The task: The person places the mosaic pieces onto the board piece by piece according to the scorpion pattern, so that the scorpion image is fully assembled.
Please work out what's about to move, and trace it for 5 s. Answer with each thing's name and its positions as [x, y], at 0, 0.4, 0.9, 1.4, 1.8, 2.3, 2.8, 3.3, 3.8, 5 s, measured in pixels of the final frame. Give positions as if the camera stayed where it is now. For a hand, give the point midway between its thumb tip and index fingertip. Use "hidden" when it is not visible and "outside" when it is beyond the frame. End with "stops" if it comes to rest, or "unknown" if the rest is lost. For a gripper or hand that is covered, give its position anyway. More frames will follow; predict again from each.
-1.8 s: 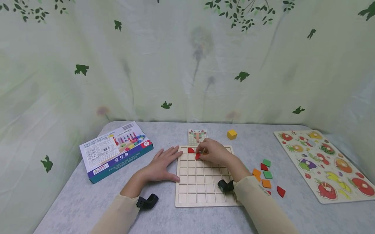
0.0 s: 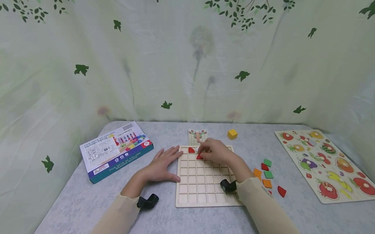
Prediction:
green square tile: [267, 162] [267, 162] [267, 162] [267, 162] [267, 162] [267, 162] [267, 162] [267, 161] [267, 157] [229, 144]
right hand: [194, 154] [203, 147] [215, 151] [229, 153] [243, 153] [253, 158] [260, 162] [259, 162] [258, 158] [222, 145]

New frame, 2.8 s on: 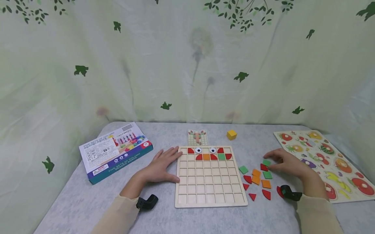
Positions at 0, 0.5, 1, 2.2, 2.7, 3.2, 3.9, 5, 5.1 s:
green square tile: [266, 162] [266, 162] [266, 157] [228, 144] [206, 148] [194, 155] [192, 157] stops
right hand: [259, 162] [258, 163] [258, 159] [222, 146] [199, 149] [187, 156] stops

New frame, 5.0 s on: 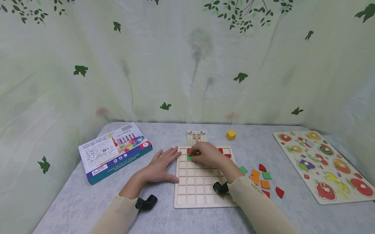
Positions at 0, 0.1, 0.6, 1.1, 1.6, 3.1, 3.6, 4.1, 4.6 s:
red quarter-circle tile: [262, 168] [262, 168] [262, 168] [262, 168] [262, 168] [260, 162] [260, 160] [257, 156] [253, 155]
right hand: [184, 158] [185, 157] [197, 153] [221, 152] [246, 157] [251, 163] [251, 162] [247, 156] [246, 152]

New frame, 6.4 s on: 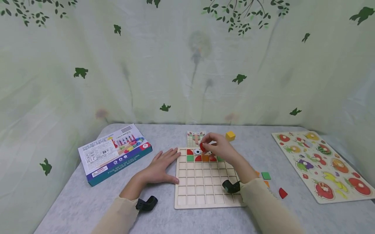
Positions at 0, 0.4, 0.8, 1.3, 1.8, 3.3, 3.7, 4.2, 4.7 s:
red quarter-circle tile: [203, 148] [191, 152] [185, 154] [183, 156] stops
right hand: [196, 144] [185, 151] [179, 154] [176, 157] [176, 156] [179, 151] [174, 158] stops

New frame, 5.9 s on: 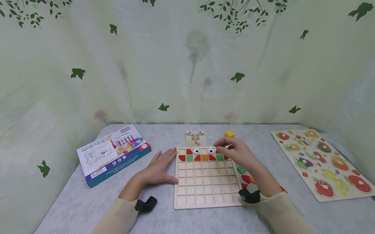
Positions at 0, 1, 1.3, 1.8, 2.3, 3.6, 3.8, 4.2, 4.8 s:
green square tile: [241, 170] [241, 170] [241, 170] [241, 170] [241, 166] [207, 158] [202, 161] [199, 166] [198, 165]
right hand: [209, 147] [241, 163] [238, 167] [236, 168] [236, 166] [204, 160] [199, 162] [195, 167] [193, 165]

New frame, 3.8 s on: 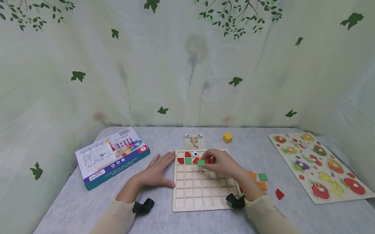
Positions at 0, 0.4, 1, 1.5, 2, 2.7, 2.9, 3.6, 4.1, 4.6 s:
right hand: [197, 164] [193, 169] [192, 167] [192, 167] [192, 167] [200, 166] [209, 163] [238, 163] [244, 171] [244, 173]

